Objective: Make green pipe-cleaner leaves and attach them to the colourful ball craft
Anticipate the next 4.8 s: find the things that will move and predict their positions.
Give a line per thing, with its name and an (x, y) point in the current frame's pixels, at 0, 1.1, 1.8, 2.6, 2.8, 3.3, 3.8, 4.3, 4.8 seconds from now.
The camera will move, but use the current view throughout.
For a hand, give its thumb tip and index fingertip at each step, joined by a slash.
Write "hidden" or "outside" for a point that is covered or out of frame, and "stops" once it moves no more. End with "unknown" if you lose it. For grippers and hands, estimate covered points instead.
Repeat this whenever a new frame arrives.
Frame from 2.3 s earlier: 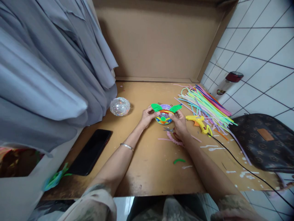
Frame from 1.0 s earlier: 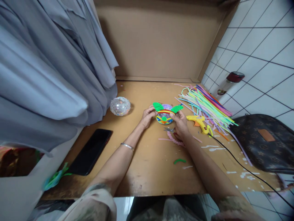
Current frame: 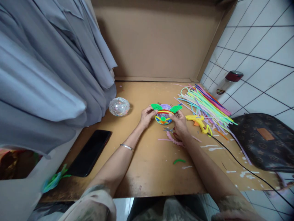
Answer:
left hand: (158, 111)/(158, 109) (162, 110)/(158, 110) (161, 111)/(159, 110) (156, 111)/(156, 108) (156, 112)/(156, 109) (157, 115)/(154, 111) (156, 115)/(153, 114) stops

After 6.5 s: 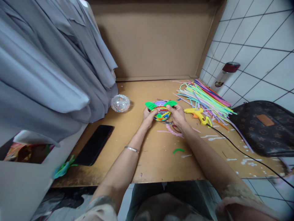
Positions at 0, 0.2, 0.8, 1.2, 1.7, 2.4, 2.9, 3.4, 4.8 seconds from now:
left hand: (160, 108)/(155, 103) (160, 108)/(155, 103) (160, 107)/(155, 103) (159, 107)/(155, 102) (154, 105)/(153, 105) (155, 106)/(154, 104) (156, 106)/(154, 105) (157, 108)/(155, 106) (158, 110)/(156, 102)

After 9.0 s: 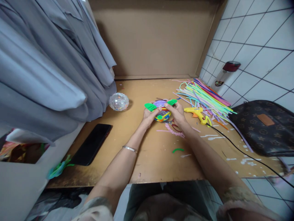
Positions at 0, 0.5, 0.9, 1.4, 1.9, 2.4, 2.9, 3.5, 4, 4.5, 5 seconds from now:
colourful ball craft with green leaves: (163, 113) (163, 113) (162, 113) (162, 112) (159, 112) (161, 112) (161, 113) (161, 112) (158, 111) (159, 111) (156, 112)
left hand: (162, 108)/(158, 104) (163, 108)/(158, 103) (163, 108)/(158, 103) (161, 107)/(159, 103) (147, 101)/(143, 100) (159, 106)/(159, 105) (159, 106)/(158, 106) (160, 106)/(159, 107) (143, 104)/(140, 101) (160, 112)/(153, 106) (160, 112)/(150, 103)
right hand: (165, 104)/(167, 104) (165, 106)/(168, 105) (165, 105)/(168, 105) (164, 105)/(166, 102) (161, 108)/(164, 103) (159, 110)/(162, 104) (162, 107)/(165, 106) (163, 107)/(165, 107) (165, 107)/(167, 106) (166, 106)/(168, 105) (164, 108)/(165, 106)

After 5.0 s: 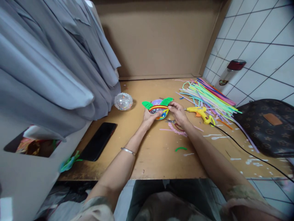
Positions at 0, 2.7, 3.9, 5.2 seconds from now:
right hand: (167, 107)/(168, 106) (164, 109)/(166, 100) (161, 115)/(164, 105) (163, 106)/(165, 102)

